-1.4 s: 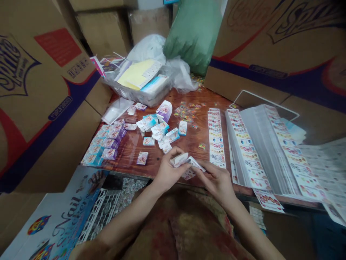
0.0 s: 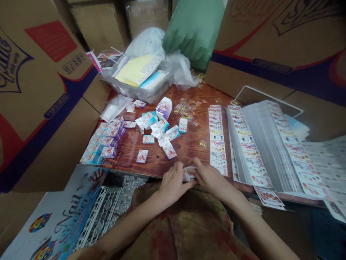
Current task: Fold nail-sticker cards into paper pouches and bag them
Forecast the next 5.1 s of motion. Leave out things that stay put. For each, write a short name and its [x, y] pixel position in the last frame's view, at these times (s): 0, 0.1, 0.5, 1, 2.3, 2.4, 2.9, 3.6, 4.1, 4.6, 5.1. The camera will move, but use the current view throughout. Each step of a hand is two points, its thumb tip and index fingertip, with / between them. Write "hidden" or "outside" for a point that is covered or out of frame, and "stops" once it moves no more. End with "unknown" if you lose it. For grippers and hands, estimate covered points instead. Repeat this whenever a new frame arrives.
purple and white paper pouch: [188, 174] [188, 171] [184, 163] [183, 162] [183, 166] [183, 166] [182, 165] [185, 168] [184, 170] [179, 170] [144, 153]
small yellow charm packet: [203, 144] [203, 144] [201, 143] [187, 158] hidden hidden hidden hidden hidden hidden hidden
left hand: [194, 182]/[185, 172] [193, 176]/[186, 172] [184, 163]/[182, 164] [185, 164]/[182, 164] [185, 166]/[184, 166] [185, 167]/[184, 167] [184, 166]/[185, 165] [185, 166]/[185, 163] [178, 163]/[179, 156] [174, 162]/[177, 156] [138, 151]/[142, 146]
right hand: [193, 170]/[190, 169] [191, 167]/[189, 165] [201, 144]/[199, 147] [190, 161]/[187, 158] [187, 162]/[188, 161] [187, 163]/[188, 161] [187, 165]/[185, 156] [189, 163]/[189, 165] [186, 165]/[186, 163] [184, 170]/[179, 166] [198, 147]/[202, 139]

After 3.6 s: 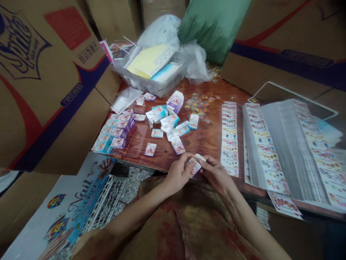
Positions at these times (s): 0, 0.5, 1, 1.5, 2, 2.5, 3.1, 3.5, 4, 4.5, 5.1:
purple and white paper pouch: [195, 165] [193, 167] [188, 167] [153, 147] [149, 147] stops
nail sticker strip: [230, 139] [230, 139] [230, 139] [230, 139] [230, 139] [234, 131] [260, 152] [263, 168] [279, 169] [278, 179] [261, 174]
left hand: [194, 163]/[195, 160] [188, 160]/[189, 152] [183, 158]/[186, 152] [148, 144]/[152, 139] [151, 143]/[146, 140] [176, 140]/[177, 142] [271, 152]/[260, 151] [274, 160]/[264, 156] [287, 162]/[274, 166] [303, 178]/[278, 170] [272, 171]/[251, 164]
right hand: [199, 160]/[199, 163] [196, 162]/[196, 160] [195, 167]/[188, 162] [210, 145]/[214, 137] [225, 139]/[238, 131] [230, 136]/[246, 125] [265, 151]/[275, 131] [284, 153]/[273, 155] [298, 157]/[287, 151] [287, 170]/[272, 163] [266, 175]/[251, 165]

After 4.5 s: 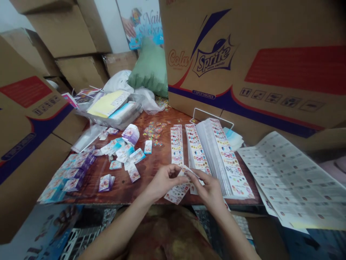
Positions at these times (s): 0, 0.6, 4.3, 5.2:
nail sticker strip: [181, 183] [173, 183] [155, 167] [152, 170]
purple and white paper pouch: [112, 131] [112, 131] [112, 132] [123, 138]
left hand: [191, 179]/[188, 176] [178, 178]/[173, 175] [115, 138]/[114, 130] [129, 142]/[128, 137]
right hand: [190, 175]/[185, 171] [180, 182]/[175, 176] [161, 171]/[166, 170] [159, 171]/[163, 171]

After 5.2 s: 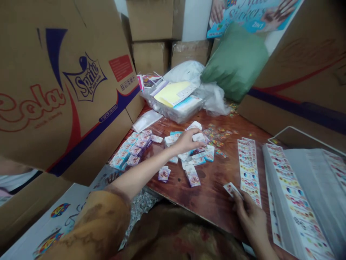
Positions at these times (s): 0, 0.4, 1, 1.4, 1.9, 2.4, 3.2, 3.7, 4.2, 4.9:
nail sticker strip: [232, 191] [233, 191] [243, 186] [257, 204] [234, 204] hidden hidden hidden hidden hidden
purple and white paper pouch: [200, 138] [203, 141] [228, 216] [235, 220] [225, 202] [214, 190] [216, 193] [218, 196] [221, 199] [217, 204]
left hand: [206, 145]/[204, 138] [205, 141]/[207, 139] [225, 223]/[230, 201] [226, 223]/[230, 210] [225, 211]/[225, 194] [214, 192]/[211, 188] [216, 192]/[212, 192] [217, 199]/[215, 194] [213, 194]/[215, 193] [210, 194]/[212, 189]
right hand: [235, 193]/[231, 193] [235, 194]/[231, 194] [245, 186]/[240, 187] [257, 203]/[254, 204] [240, 208]/[231, 207] [219, 176]/[217, 178] [226, 190]/[223, 189] [227, 200]/[215, 195] [223, 196]/[219, 190] [221, 199]/[218, 197]

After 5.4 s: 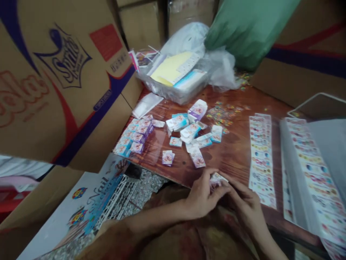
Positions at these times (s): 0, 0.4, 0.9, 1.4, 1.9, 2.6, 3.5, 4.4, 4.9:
purple and white paper pouch: [217, 182] [178, 161] [165, 157] stops
purple and white paper pouch: [197, 157] [197, 157] [197, 157] [197, 157] [197, 157] [198, 160] [199, 160] [199, 153] [209, 158]
blue and white paper pouch: [217, 134] [217, 134] [217, 134] [217, 134] [217, 134] [217, 134] [217, 134] [222, 133] [225, 137]
left hand: [225, 186]/[218, 171] [184, 169]/[173, 152] [156, 157]/[160, 153] [160, 160]/[159, 153] [166, 134]/[168, 131] [197, 154]/[201, 152] [198, 155]/[201, 153] [211, 164]/[215, 152] [216, 163]/[215, 159]
right hand: [223, 184]/[218, 174] [182, 158]/[181, 154] [171, 150]/[169, 149] [222, 126]/[225, 127] [206, 128]/[206, 124] [202, 132]/[201, 121] [209, 122]/[208, 123] [221, 144]/[214, 142] [254, 158]/[271, 150]

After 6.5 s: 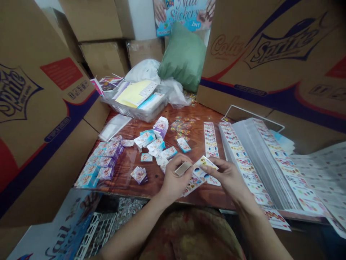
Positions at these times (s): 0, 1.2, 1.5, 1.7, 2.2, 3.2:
nail sticker strip: [200, 173] [196, 177] [190, 176] [200, 170] [186, 172] hidden
purple and white paper pouch: [182, 168] [182, 173] [176, 166] [182, 172] [185, 178] [184, 178]
left hand: [195, 169]/[192, 170] [198, 182]/[188, 173] [193, 173]/[184, 170] [195, 178]/[187, 172] [189, 180]/[189, 183] [184, 176]/[188, 173]
right hand: [201, 167]/[198, 165] [201, 172]/[197, 168] [192, 183]/[188, 174] [201, 172]/[197, 170] [192, 171]/[189, 171] [190, 176]/[192, 179]

